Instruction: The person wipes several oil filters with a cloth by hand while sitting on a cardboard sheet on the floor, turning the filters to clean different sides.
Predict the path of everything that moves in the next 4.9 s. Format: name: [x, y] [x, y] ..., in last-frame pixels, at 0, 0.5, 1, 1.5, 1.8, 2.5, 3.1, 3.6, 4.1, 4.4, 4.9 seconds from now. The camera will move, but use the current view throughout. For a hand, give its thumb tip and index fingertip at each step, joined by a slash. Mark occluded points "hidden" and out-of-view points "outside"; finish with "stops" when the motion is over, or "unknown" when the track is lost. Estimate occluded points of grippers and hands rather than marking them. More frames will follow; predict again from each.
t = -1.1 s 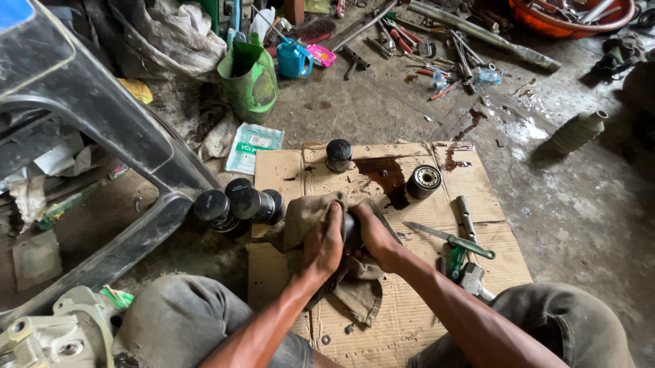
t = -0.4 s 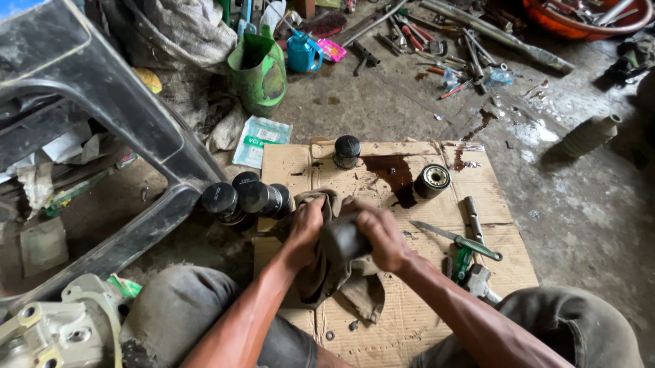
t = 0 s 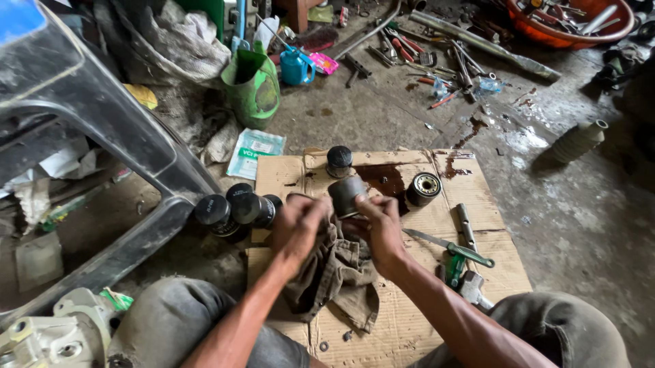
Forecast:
dark grey oil filter: [348, 195] [324, 227] [326, 225] [329, 238] [330, 237] [334, 234] [332, 235] [330, 236] [336, 226] stops
green-handled knife: [449, 246] [459, 240] [418, 218] [394, 230] [371, 236] [371, 240] [373, 239] [376, 238] [383, 219] [364, 251] [382, 209]
left hand: [325, 203]/[321, 217] [339, 244]/[333, 233] [340, 244]/[315, 218] [338, 259]/[307, 234] [332, 261]/[316, 249] [336, 241]/[320, 250] [333, 247]/[311, 254] [334, 255]/[319, 256] [338, 257]/[328, 208] [344, 250]/[335, 217] [343, 243]/[337, 207]
right hand: [366, 199]/[372, 199] [421, 232]/[418, 226] [410, 218]/[407, 216] [370, 228]/[365, 218] [360, 235]/[359, 233] [360, 237]/[364, 247] [367, 232]/[374, 237] [375, 228]/[373, 222] [373, 206]/[375, 223] [351, 240]/[351, 241] [360, 215]/[363, 226]

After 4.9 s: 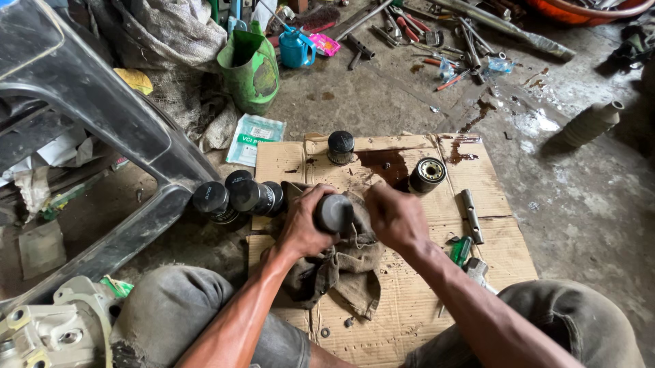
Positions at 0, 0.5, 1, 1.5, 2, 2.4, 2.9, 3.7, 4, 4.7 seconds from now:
dark grey oil filter: [334, 213] [335, 212] [325, 214] [316, 213] [317, 211] [314, 207] [316, 206] [317, 208] [310, 202] [291, 193]
green-handled knife: [380, 199] [377, 204] [358, 237] [372, 210] [372, 213] [371, 217] [371, 220] [368, 240] [371, 247] [386, 243]
left hand: [342, 234]/[335, 197] [338, 231]/[335, 195] [341, 228]/[331, 202] [307, 182]/[322, 194] [301, 186]/[314, 194] [304, 187]/[313, 193] [308, 187]/[311, 191] [315, 194]/[315, 189] [306, 188]/[306, 184] [280, 175]/[282, 173]
right hand: [359, 205]/[362, 216] [362, 205]/[365, 212] [360, 225]/[352, 228] [362, 203]/[366, 217] [363, 211]/[368, 221] [360, 218]/[369, 231] [357, 213]/[365, 221] [358, 229]/[360, 248] [360, 220]/[358, 230] [388, 242]/[382, 232]

